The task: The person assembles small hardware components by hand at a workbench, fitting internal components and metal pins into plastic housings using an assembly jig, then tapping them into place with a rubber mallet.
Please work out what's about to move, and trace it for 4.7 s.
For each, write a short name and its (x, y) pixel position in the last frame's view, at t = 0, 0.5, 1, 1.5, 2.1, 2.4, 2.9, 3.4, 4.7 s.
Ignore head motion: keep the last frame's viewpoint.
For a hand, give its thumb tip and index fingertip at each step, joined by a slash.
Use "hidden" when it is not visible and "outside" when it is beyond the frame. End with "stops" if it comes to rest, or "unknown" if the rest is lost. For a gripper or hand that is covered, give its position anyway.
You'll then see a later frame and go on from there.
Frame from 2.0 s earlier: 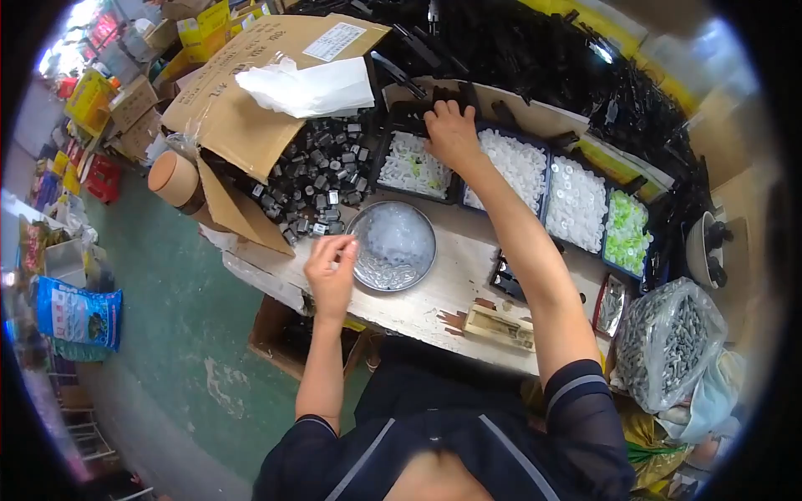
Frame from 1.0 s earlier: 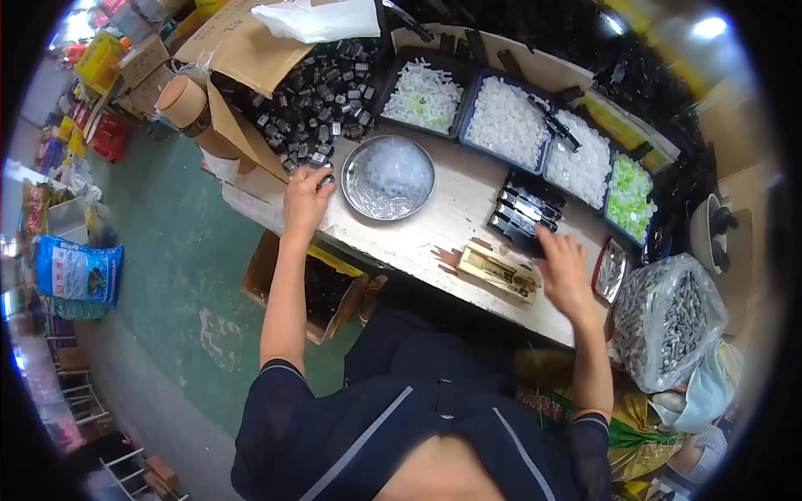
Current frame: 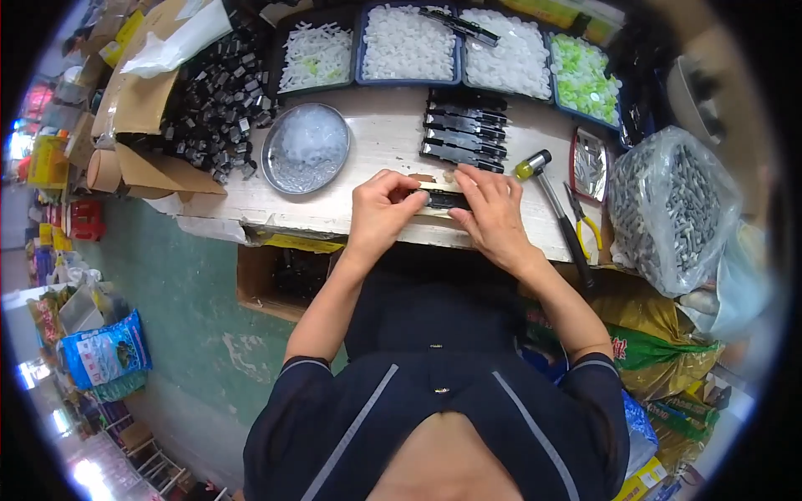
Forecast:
black plastic housing base: (444, 199) (459, 198) stops
small white plastic gear: hidden hidden hidden hidden (410, 35) (451, 155) (454, 200) (453, 200) (442, 184)
thin metal pin: hidden hidden hidden hidden hidden (526, 159) (461, 194) (457, 194) (446, 186)
left hand: (424, 195)/(418, 190) (420, 190)/(412, 187) (414, 72)/(401, 61) (440, 47)/(435, 37) (404, 33)/(406, 26) (447, 153)/(454, 142) (455, 206)/(456, 168) (452, 207)/(452, 168) (442, 195)/(441, 178)
right hand: (455, 212)/(460, 174) (483, 201)/(488, 179) (591, 182)/(590, 178) (589, 180)/(588, 174) (593, 162)/(592, 151) (531, 162)/(529, 157) (467, 191)/(466, 192) (462, 195)/(462, 193) (454, 189)/(458, 187)

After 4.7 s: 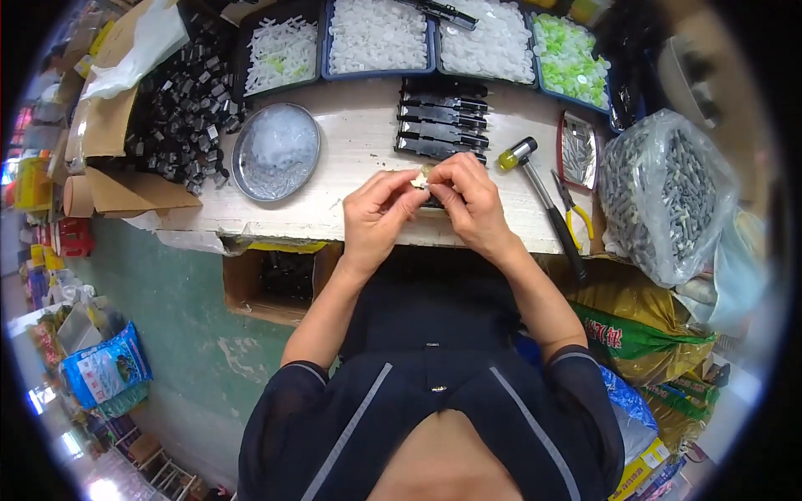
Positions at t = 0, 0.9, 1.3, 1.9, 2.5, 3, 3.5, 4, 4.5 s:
white plastic disc gear: hidden hidden hidden hidden (464, 150) (443, 197) (438, 182) (427, 194) (424, 197)
thin metal pin: hidden hidden hidden hidden (526, 159) (447, 183) (437, 177) hidden hidden
left hand: (420, 194)/(418, 176) (409, 197)/(406, 182) (421, 188)/(411, 173) (435, 59)/(433, 60) (457, 148)/(465, 141) (433, 201)/(443, 187) (427, 187)/(433, 179) (405, 183)/(403, 169) (421, 207)/(421, 187)
right hand: (433, 187)/(437, 185) (426, 194)/(426, 189) (539, 159)/(542, 151) (578, 164)/(577, 160) (536, 156)/(528, 151) (459, 184)/(453, 183) (447, 183)/(441, 173) (440, 200)/(441, 192) (449, 204)/(440, 193)

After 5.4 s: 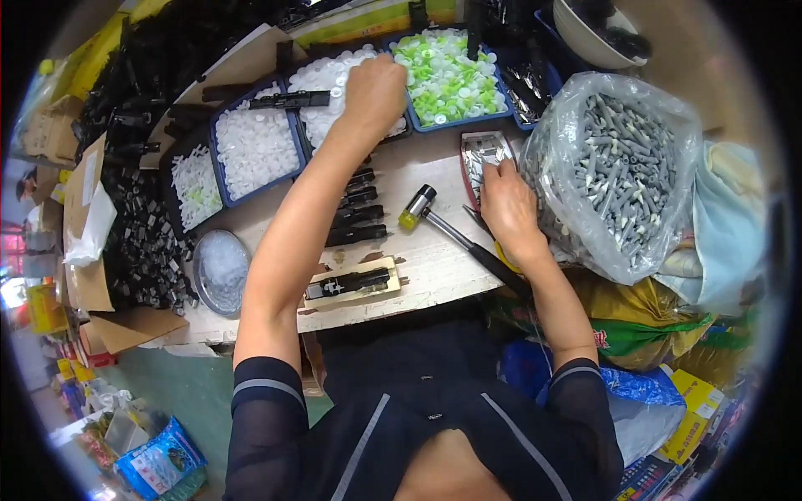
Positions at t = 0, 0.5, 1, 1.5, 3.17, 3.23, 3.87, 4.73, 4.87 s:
small pale plastic gear: hidden hidden hidden hidden (350, 271) (346, 277) (341, 290) (342, 282) (346, 281)
thin metal pin: hidden hidden hidden hidden (359, 263) (352, 271) (343, 285) (344, 283) hidden
left hand: (391, 88)/(392, 86) (442, 110)/(438, 103) (453, 87)/(442, 85) (463, 92)/(466, 79) (342, 274)/(344, 262) (338, 281)/(339, 268) (334, 295)/(336, 282) (343, 288)/(332, 273) (335, 282)/(326, 272)
right hand: (492, 186)/(491, 178) (484, 171)/(486, 161) (490, 175)/(490, 166) (489, 173)/(486, 159) (376, 261)/(369, 257) (369, 267)/(360, 265) (359, 282)/(348, 280) (354, 288)/(349, 281) (360, 281)/(356, 274)

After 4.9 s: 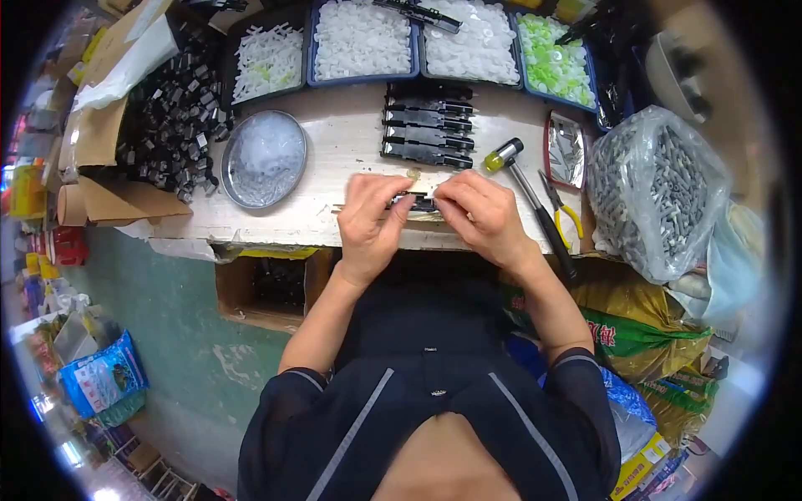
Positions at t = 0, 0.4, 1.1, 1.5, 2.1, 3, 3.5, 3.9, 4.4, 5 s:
white plastic shaft: hidden hidden hidden hidden hidden hidden (271, 53) (244, 45) (265, 172) (269, 172)
gray plastic tip sleeve: hidden hidden hidden hidden hidden hidden hidden hidden (593, 145) (502, 176)
left hand: (410, 198)/(409, 182) (409, 209)/(406, 204) (412, 210)/(408, 204) (412, 211)/(409, 204) (417, 209)/(418, 199) (290, 53)/(283, 42) (273, 63)/(275, 57) (244, 60)/(249, 50) (262, 178)/(261, 172) (261, 173)/(259, 165)
right hand: (440, 203)/(442, 193) (428, 206)/(430, 199) (430, 210)/(431, 202) (434, 210)/(431, 205) (676, 174)/(678, 165) (666, 177)/(673, 176) (670, 186)/(678, 185) (692, 172)/(693, 170) (605, 159)/(609, 142) (508, 185)/(511, 173)

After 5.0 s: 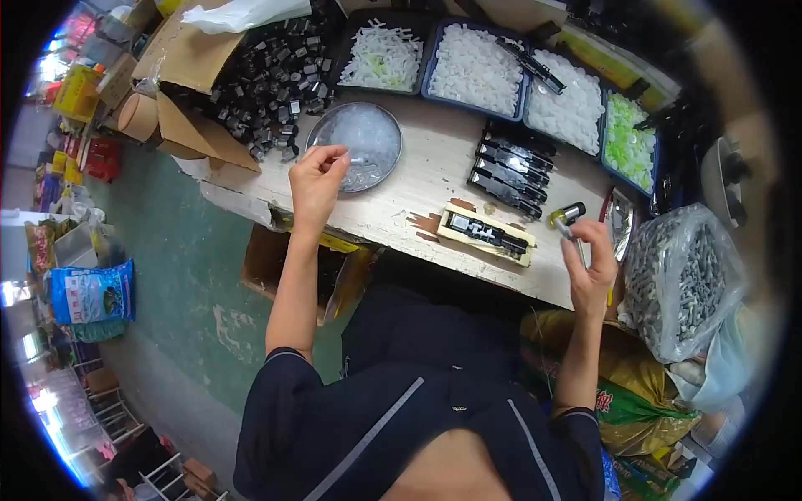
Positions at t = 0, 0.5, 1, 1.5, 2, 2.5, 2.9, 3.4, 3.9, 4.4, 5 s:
white plastic shaft: (355, 160) (443, 197) (464, 201) (476, 221) (496, 231) (494, 232) (493, 231) (494, 233) (496, 235) stops
gray plastic tip sleeve: (565, 232) (474, 210) (483, 213) (490, 225) (518, 240) (512, 240) (510, 239) (511, 239) (510, 240) (509, 245) (515, 247)
left hand: (348, 159)/(348, 151) (427, 186)/(431, 181) (449, 196)/(453, 193) (466, 210)/(469, 210) (480, 239)/(485, 221) (482, 241)/(488, 221) (483, 242)/(485, 222) (483, 241)/(483, 229) (479, 241)/(481, 239) stops
right hand: (567, 242)/(573, 232) (482, 223)/(487, 211) (490, 225)/(496, 215) (499, 240)/(498, 233) (527, 252)/(531, 242) (518, 247)/(523, 237) (517, 245)/(521, 236) (518, 246)/(521, 235) (528, 255)/(522, 244) (527, 260)/(515, 250) (559, 203)/(556, 190)

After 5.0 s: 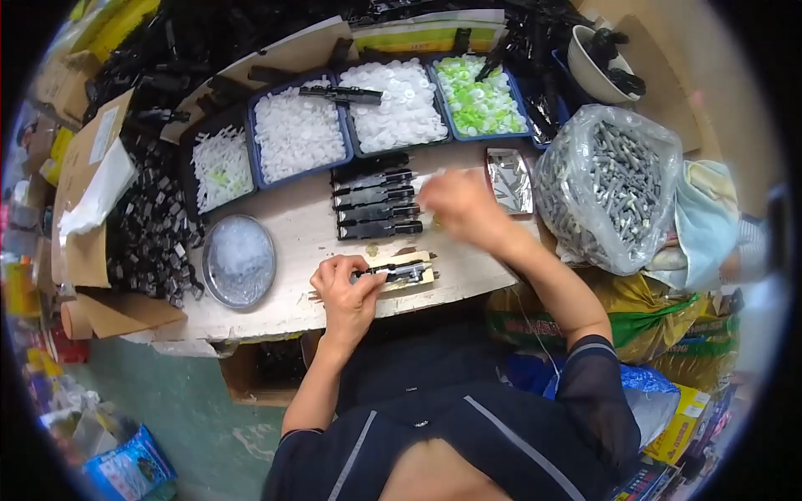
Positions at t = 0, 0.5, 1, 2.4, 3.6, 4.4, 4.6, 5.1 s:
yellow-faced rubber mallet: (482, 240) (482, 240) (482, 240) (464, 243) (414, 289) (381, 235) (407, 229) (463, 215)
black plastic housing base: (391, 273) (391, 273) (391, 273) (391, 273) (391, 273) (391, 273) (395, 273) (380, 182)
black plastic housing cover: (493, 60) (492, 61) (394, 174) (391, 269) (389, 265) (389, 265) (399, 265) (384, 176)
left hand: (379, 285)/(382, 279) (382, 289)/(384, 282) (373, 285)/(368, 268) (349, 291)/(385, 275) (350, 282)/(367, 244) (400, 311)/(402, 296) (385, 297)/(391, 277) (371, 199)/(373, 185)
right hand: (437, 206)/(426, 197) (495, 53)/(513, 52) (412, 187)/(406, 159) (467, 249)/(463, 235) (411, 288)/(410, 275) (368, 256)/(377, 252) (403, 233)/(404, 228) (464, 200)/(458, 186)

